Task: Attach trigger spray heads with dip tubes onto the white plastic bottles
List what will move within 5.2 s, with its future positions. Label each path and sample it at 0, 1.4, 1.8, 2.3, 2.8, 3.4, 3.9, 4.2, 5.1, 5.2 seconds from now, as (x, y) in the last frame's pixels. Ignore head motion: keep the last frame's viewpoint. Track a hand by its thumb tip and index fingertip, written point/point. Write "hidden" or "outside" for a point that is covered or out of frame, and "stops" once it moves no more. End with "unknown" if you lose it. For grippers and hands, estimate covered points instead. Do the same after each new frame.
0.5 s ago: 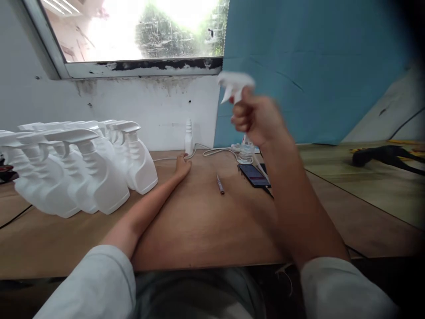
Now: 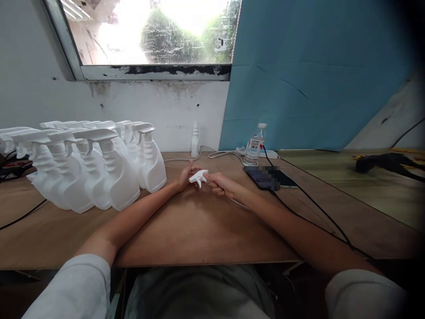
white trigger spray head: (199, 177) (191, 179) (192, 180) (193, 180) (192, 180) (190, 180) (193, 182) (198, 184) (201, 173) (204, 177)
small clear-handled screwdriver: hidden (217, 177) (216, 180) (210, 185) (216, 179) (215, 174) (217, 175) (219, 177) (237, 168) (235, 169)
left hand: (196, 162)/(205, 171) (198, 168)/(192, 172) stops
right hand: (203, 172)/(209, 182) (212, 177)/(212, 179) (205, 179)/(210, 182) (202, 182)/(209, 188) (205, 176)/(210, 182) (209, 170)/(217, 176) (208, 172)/(216, 177) (211, 174)/(216, 176) (232, 166)/(239, 168) (230, 167)/(236, 170)

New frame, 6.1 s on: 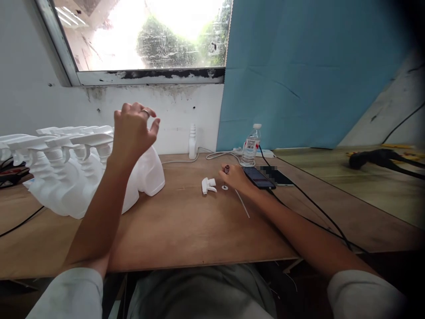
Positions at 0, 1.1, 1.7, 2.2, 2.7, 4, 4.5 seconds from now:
small clear-handled screwdriver: (226, 169) (215, 129) (268, 96) (272, 97) (238, 73) hidden hidden
white plastic bottle: (151, 173) (189, 177) (215, 141) (212, 151) (211, 150) (178, 142) (182, 140)
white trigger spray head: hidden (192, 119) (250, 69) (262, 61) (286, 45) hidden hidden
left hand: (160, 120)/(156, 118) (190, 115)/(194, 108) (204, 146)/(203, 124) (195, 156)/(204, 142) (195, 145)/(204, 145) (179, 146)/(172, 143) (184, 148)/(177, 145)
right hand: (222, 172)/(224, 175) (195, 136)/(198, 130) (238, 85)/(245, 83) (260, 84)/(234, 80) (271, 80)/(237, 81) unknown

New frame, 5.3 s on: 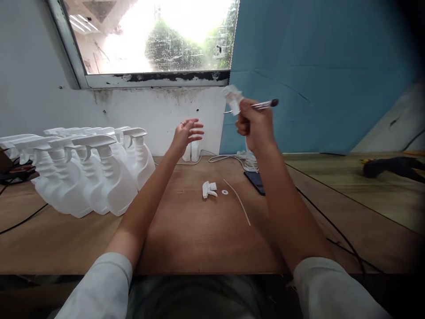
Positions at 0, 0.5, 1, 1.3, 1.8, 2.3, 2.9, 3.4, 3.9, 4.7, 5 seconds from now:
small clear-handled screwdriver: (256, 106) (221, 128) (225, 125) (238, 129) (235, 152) (238, 115) (217, 135) (207, 137) (207, 140) (215, 134) (214, 135)
white trigger spray head: (233, 97) (198, 138) (193, 129) (186, 125) (180, 122) (185, 135) (186, 136) (180, 131) stops
thin translucent dip tube: hidden hidden hidden hidden (253, 195) (240, 200) stops
left hand: (195, 120)/(200, 122) (209, 127)/(206, 131) (198, 127)/(195, 121) (186, 125)/(184, 118) (180, 114)/(187, 118) (195, 122)/(190, 128) (197, 127)/(191, 129) (187, 120)/(182, 124) unknown
right hand: (239, 98)/(244, 111) (206, 134)/(210, 138) (210, 124)/(210, 134) (226, 134)/(229, 140) (221, 156)/(234, 160) (225, 106)/(223, 119) (204, 140)/(209, 138) (195, 137)/(203, 140) (195, 139)/(202, 143) (199, 129)/(210, 133) (199, 130)/(209, 133)

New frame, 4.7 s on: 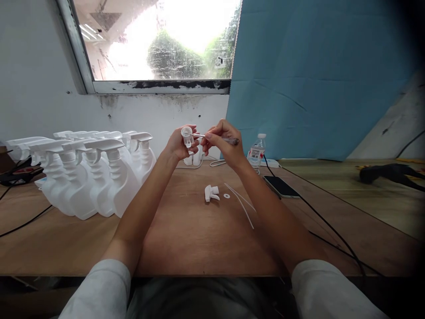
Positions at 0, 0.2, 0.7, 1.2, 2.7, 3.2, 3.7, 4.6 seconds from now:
small clear-handled screwdriver: (220, 139) (219, 140) (221, 139) (254, 133) (257, 128) (250, 123) (240, 132) (277, 110)
white trigger spray head: (187, 136) (187, 135) (190, 137) (190, 175) (196, 188) stops
small white ring gasket: hidden hidden hidden (227, 138) (222, 199) stops
white plastic bottle: (147, 166) (147, 166) (147, 166) (147, 166) (147, 166) (161, 173) (232, 170) (215, 156)
white trigger spray head: (141, 137) (141, 137) (141, 137) (141, 137) hidden (172, 142) (217, 120) (262, 85)
left hand: (196, 127)/(191, 134) (197, 127)/(191, 133) (198, 126)/(194, 134) (199, 176)/(197, 170) (171, 137)/(164, 130) (169, 144)/(178, 133) (213, 131)/(216, 104) (203, 169)/(204, 157)
right hand: (206, 135)/(216, 138) (206, 135)/(215, 139) (208, 133)/(215, 136) (236, 130)/(244, 134) (248, 130)/(259, 132) (235, 116)/(232, 124) (211, 137)/(221, 129) (260, 106)/(248, 93)

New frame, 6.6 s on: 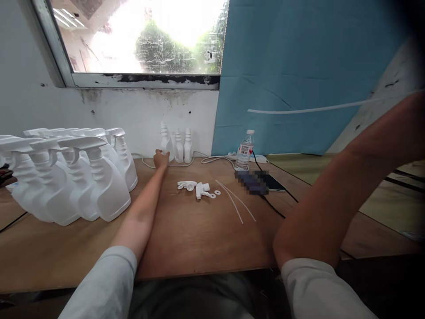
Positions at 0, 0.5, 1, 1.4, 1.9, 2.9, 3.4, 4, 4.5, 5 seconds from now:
small clear-handled screwdriver: hidden hidden (353, 79) (213, 119) (210, 130) (230, 168) (223, 180) (211, 198) (212, 197) (214, 195)
white plastic bottle: (165, 143) (174, 145) (169, 149) stops
white trigger spray head: hidden hidden (333, 47) (192, 119) (189, 113) (184, 200) (184, 198) (185, 197) (187, 198) (184, 193)
thin translucent dip tube: hidden hidden (260, 126) hidden hidden hidden (244, 200) stops
left hand: (168, 153)/(163, 151) (175, 158)/(172, 157) (173, 138)/(173, 139) (196, 85)/(200, 111) (195, 101)/(189, 111) (191, 183)/(189, 193) (190, 181)/(187, 191) (190, 184)/(188, 191) (191, 185)/(190, 191) (187, 180)/(186, 189)

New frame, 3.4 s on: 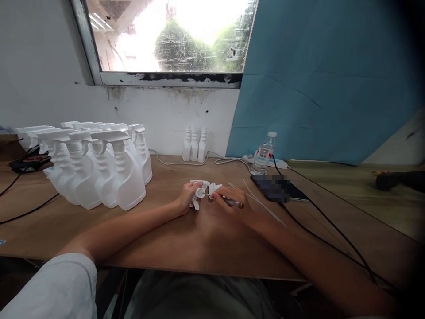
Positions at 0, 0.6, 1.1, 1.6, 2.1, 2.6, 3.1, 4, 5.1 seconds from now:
small clear-handled screwdriver: (240, 182) (227, 199) (228, 198) (230, 197) (231, 191) (229, 188) (228, 188) (230, 189) (239, 186)

